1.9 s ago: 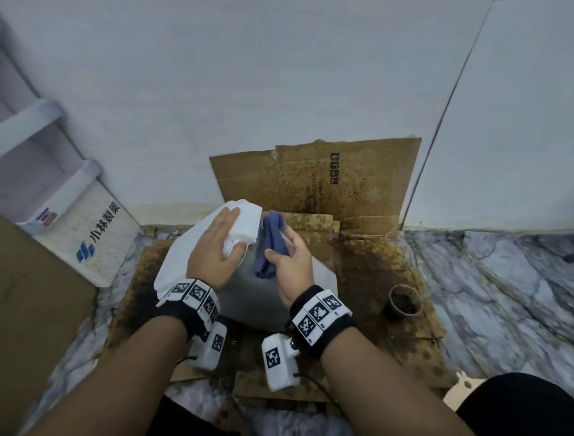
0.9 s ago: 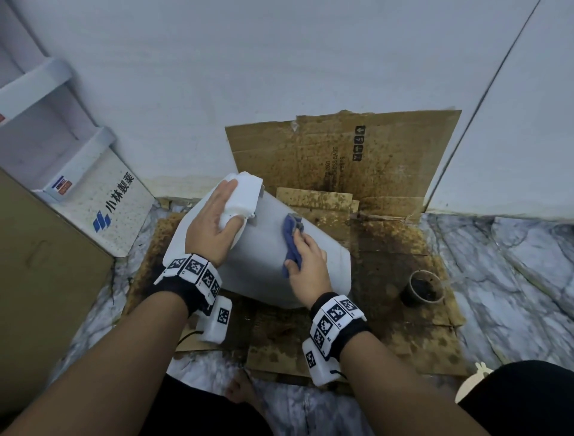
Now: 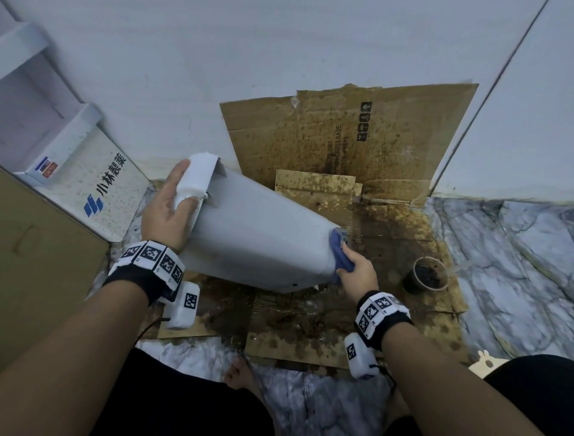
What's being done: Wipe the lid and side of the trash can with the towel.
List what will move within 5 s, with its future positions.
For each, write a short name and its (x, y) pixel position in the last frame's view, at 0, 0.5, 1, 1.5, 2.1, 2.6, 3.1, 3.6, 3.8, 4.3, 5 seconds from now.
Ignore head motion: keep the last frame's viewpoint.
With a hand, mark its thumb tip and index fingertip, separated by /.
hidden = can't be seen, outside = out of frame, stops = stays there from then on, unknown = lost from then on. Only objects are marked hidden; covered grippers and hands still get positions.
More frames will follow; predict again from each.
white lidded trash can: (253, 231) (242, 233) (233, 232) (239, 229) (256, 228) (263, 234) (267, 238) (326, 236) (339, 243) (346, 243) (340, 272)
blue towel: (340, 253) (277, 193) (238, 177) (274, 199) (334, 229) (357, 262) (343, 184) (431, 210) (439, 212) (431, 207) (395, 222)
left hand: (191, 198)/(184, 162) (203, 197)/(195, 160) (202, 198)/(194, 160) (190, 201)/(182, 165) (192, 198)/(185, 164) (207, 199)/(198, 163) (305, 223)/(294, 179) (414, 254)/(418, 212) (367, 229)/(367, 199) (297, 231)/(275, 206) (301, 310)/(266, 246)
right hand: (341, 272)/(342, 244) (272, 210)/(279, 174) (242, 196)/(242, 167) (276, 217)/(271, 190) (338, 240)/(334, 218) (361, 270)/(363, 260) (340, 206)/(346, 166) (436, 235)/(433, 201) (445, 239)/(440, 203) (437, 228)/(431, 200) (409, 255)/(400, 219)

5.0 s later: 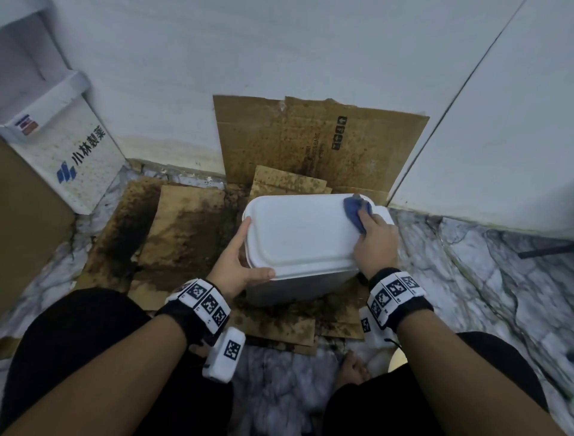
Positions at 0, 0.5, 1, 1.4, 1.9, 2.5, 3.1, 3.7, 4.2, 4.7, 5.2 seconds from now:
white lidded trash can: (309, 245) (311, 239) (307, 241) (297, 242) (298, 245) (309, 239) stops
blue towel: (356, 211) (253, 215) (285, 199) (237, 203) (232, 222) (248, 253) (341, 253) (280, 261) (274, 272) (322, 262) (377, 260)
left hand: (276, 272)/(250, 219) (263, 268)/(243, 214) (260, 271)/(242, 222) (258, 268)/(242, 224) (251, 262)/(241, 227) (247, 273)/(244, 228) (252, 238)/(241, 218) (254, 243)/(244, 221) (247, 235)/(244, 220) (253, 238)/(244, 220) (252, 237)/(245, 220)
right hand: (365, 238)/(360, 210) (262, 245)/(258, 214) (300, 214)/(279, 194) (248, 198)/(234, 201) (244, 216)/(232, 225) (261, 252)/(250, 263) (342, 251)/(349, 233) (274, 268)/(284, 249) (276, 281)/(270, 262) (329, 265)/(323, 248) (385, 260)/(379, 244)

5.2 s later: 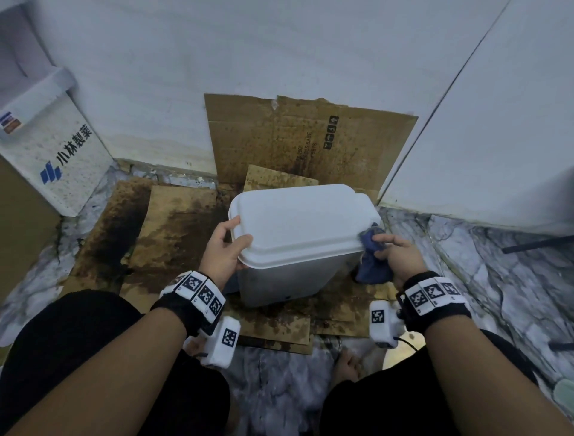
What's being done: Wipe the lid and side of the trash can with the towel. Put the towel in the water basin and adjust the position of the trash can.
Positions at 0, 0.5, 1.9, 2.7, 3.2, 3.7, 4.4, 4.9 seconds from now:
white lidded trash can: (300, 238) (300, 238) (327, 274) (300, 246) (302, 244) stops
blue towel: (371, 256) (350, 219) (248, 239) (385, 228) (397, 220) hidden hidden (437, 394)
left hand: (249, 235)/(240, 218) (260, 214)/(240, 208) (273, 280)/(255, 234) (262, 226)/(242, 201) (252, 201)/(236, 187) unknown
right hand: (379, 256)/(373, 240) (366, 227)/(350, 213) (265, 243)/(242, 232) (397, 229)/(383, 214) (408, 221)/(407, 201) unknown

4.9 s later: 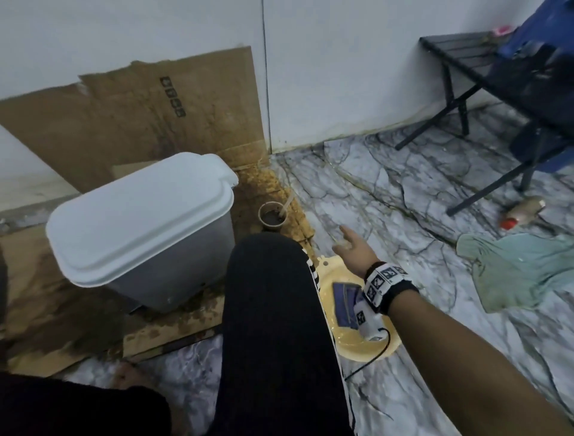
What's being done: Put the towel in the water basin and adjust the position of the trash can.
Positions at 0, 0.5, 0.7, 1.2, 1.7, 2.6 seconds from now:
white lidded trash can: (148, 232) (148, 232) (148, 232) (144, 229) (124, 201) (137, 200)

